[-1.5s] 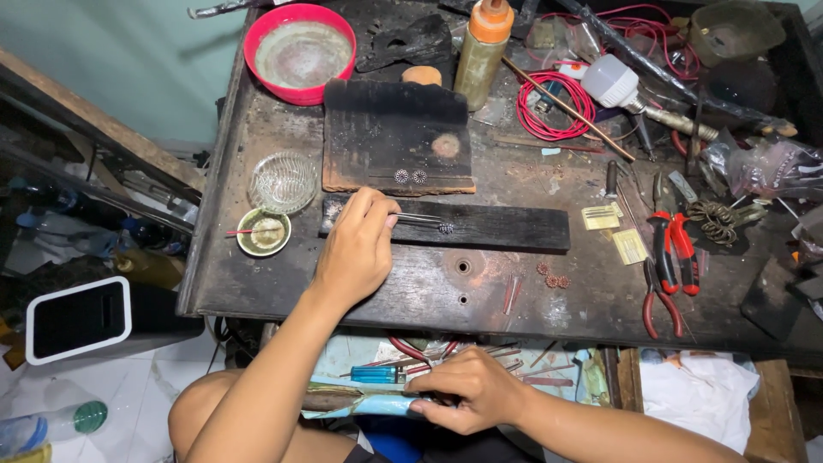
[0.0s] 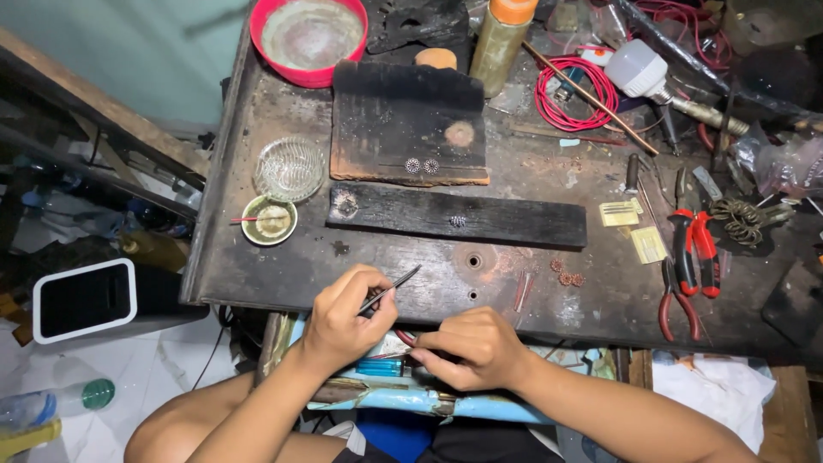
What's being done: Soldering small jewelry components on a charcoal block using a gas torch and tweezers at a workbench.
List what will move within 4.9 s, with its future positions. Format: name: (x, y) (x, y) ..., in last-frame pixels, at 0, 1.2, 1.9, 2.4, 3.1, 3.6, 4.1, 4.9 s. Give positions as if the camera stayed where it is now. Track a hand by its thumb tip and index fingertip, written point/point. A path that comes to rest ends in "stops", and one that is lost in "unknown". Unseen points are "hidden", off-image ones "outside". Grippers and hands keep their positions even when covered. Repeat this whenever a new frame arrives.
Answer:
metal tweezers: (388, 291) (388, 289) (386, 287) (386, 284) (405, 221) (417, 224) stops
left hand: (386, 296)/(387, 286) (387, 293)/(387, 285) (384, 291)/(384, 281) (384, 290)/(384, 281) (413, 229)/(413, 219) (426, 230)/(425, 220) stops
right hand: (420, 350)/(424, 347) (419, 351)/(421, 347) (420, 350)/(422, 344) (421, 349)/(420, 342) (411, 332)/(427, 257) (410, 325)/(436, 240) stops

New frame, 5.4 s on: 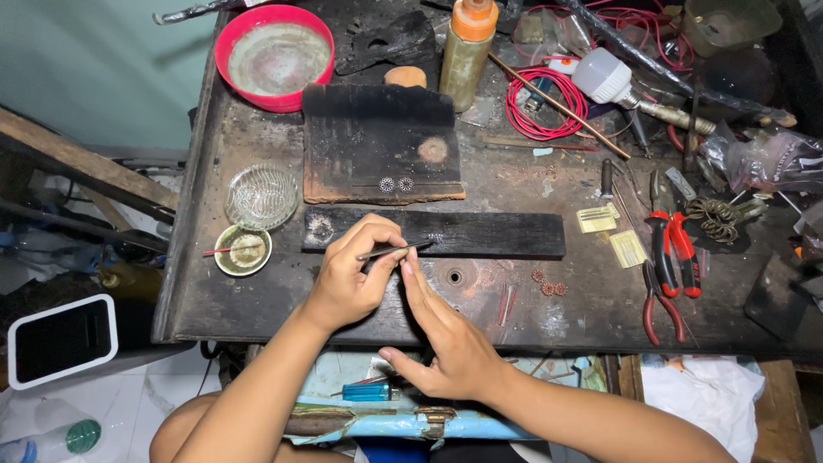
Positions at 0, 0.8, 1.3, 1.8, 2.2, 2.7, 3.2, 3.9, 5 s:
metal tweezers: (393, 250) (394, 250) (394, 252) (394, 253) (391, 243) (391, 240) (385, 256) (382, 275) (341, 225)
small beaded silver jewelry piece: (436, 238) (436, 238) (436, 238) (436, 238) (436, 238) (435, 239) (431, 255) (423, 276) (394, 235)
left hand: (395, 256)/(399, 247) (395, 256)/(399, 247) (395, 257)/(398, 250) (396, 256)/(399, 250) (391, 250)/(395, 239) (395, 248)/(397, 237) (388, 262)/(389, 256) (385, 280)/(388, 275) (343, 229)/(343, 220)
right hand: (386, 355)/(405, 266) (386, 355)/(405, 266) (387, 356)/(404, 268) (388, 356)/(405, 268) (386, 358)/(399, 274) (387, 361)/(393, 279) (396, 390)/(384, 369) (398, 417)/(416, 414) (396, 414)/(414, 412)

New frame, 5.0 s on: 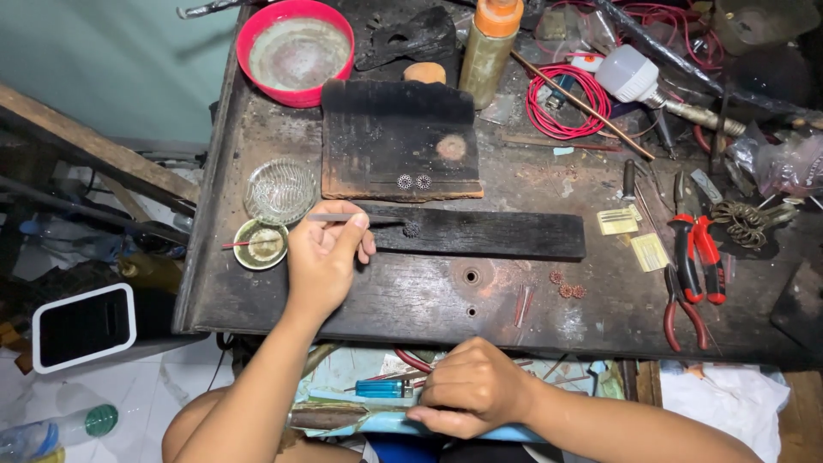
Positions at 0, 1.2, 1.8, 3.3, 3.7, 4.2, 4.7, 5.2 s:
metal tweezers: (358, 220) (412, 242) (409, 241) (412, 249) stops
left hand: (360, 223)/(359, 214) (421, 249)/(421, 243) (418, 248)/(418, 241) (420, 253)/(422, 245) (415, 254)/(419, 246) (420, 254)/(424, 247) stops

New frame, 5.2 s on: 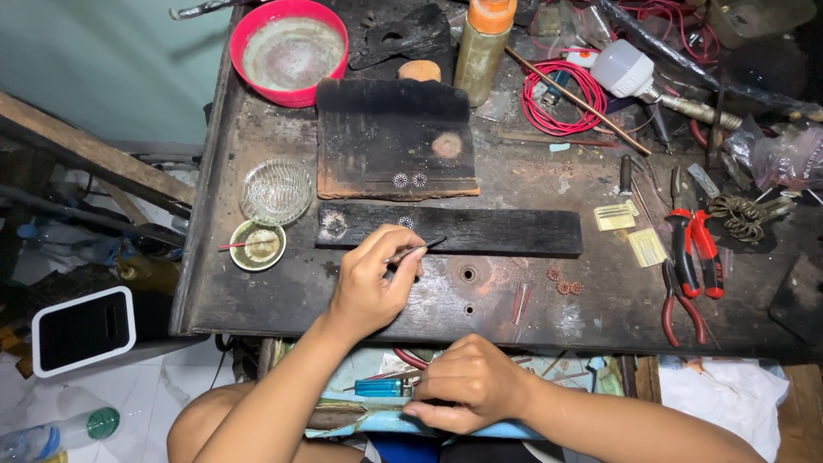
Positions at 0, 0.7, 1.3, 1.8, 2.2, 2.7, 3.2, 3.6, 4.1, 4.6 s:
metal tweezers: (410, 251) (410, 250) (408, 251) (409, 250) (409, 251) (409, 252) (380, 291) (370, 293) (344, 228) (351, 228)
left hand: (417, 254)/(419, 247) (417, 255)/(420, 245) (414, 254)/(419, 245) (416, 255)/(419, 245) (417, 254)/(419, 247) (415, 256)/(419, 246) (385, 294)/(387, 285) (375, 295)/(378, 289) (351, 232)/(344, 223) (358, 233)/(354, 225)

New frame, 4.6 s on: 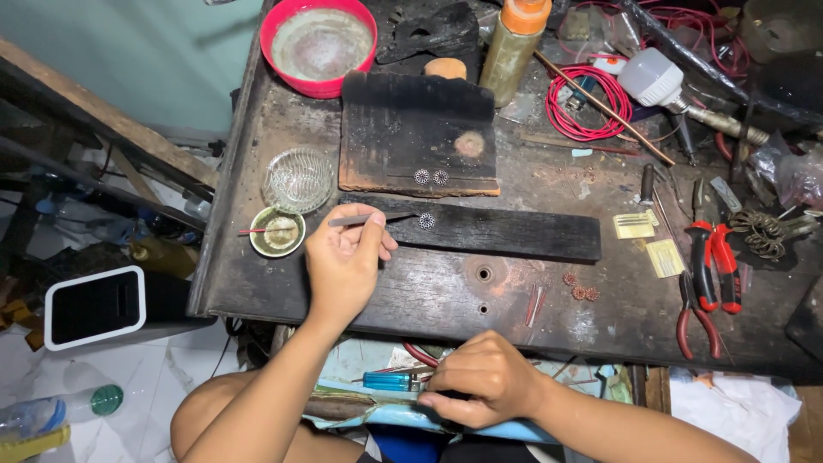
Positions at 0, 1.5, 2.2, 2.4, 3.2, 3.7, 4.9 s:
metal tweezers: (372, 219) (430, 254) (411, 229) (413, 218) (423, 223) (420, 222) (431, 251)
small beaded silver jewelry piece: (427, 221) (471, 229) (467, 226) (467, 226) (467, 226) (467, 226) (473, 231)
left hand: (379, 224)/(375, 216) (433, 261)/(438, 247) (417, 237)/(416, 227) (417, 226)/(417, 216) (430, 230)/(431, 222) (427, 229)/(428, 221) (435, 256)/(439, 244)

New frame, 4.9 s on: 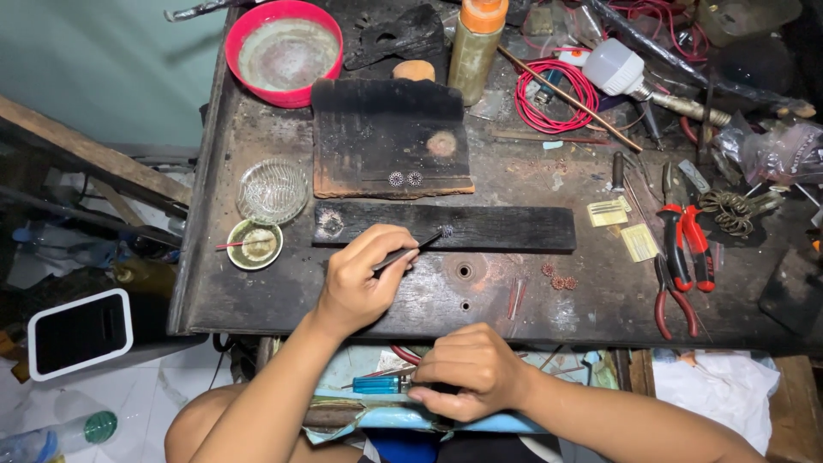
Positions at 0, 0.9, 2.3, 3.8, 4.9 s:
metal tweezers: (405, 253) (386, 237) (401, 213) (408, 206) (379, 257)
left hand: (409, 257)/(412, 246) (393, 242)/(392, 234) (408, 222)/(414, 215) (412, 217)/(418, 210) (388, 261)/(385, 255)

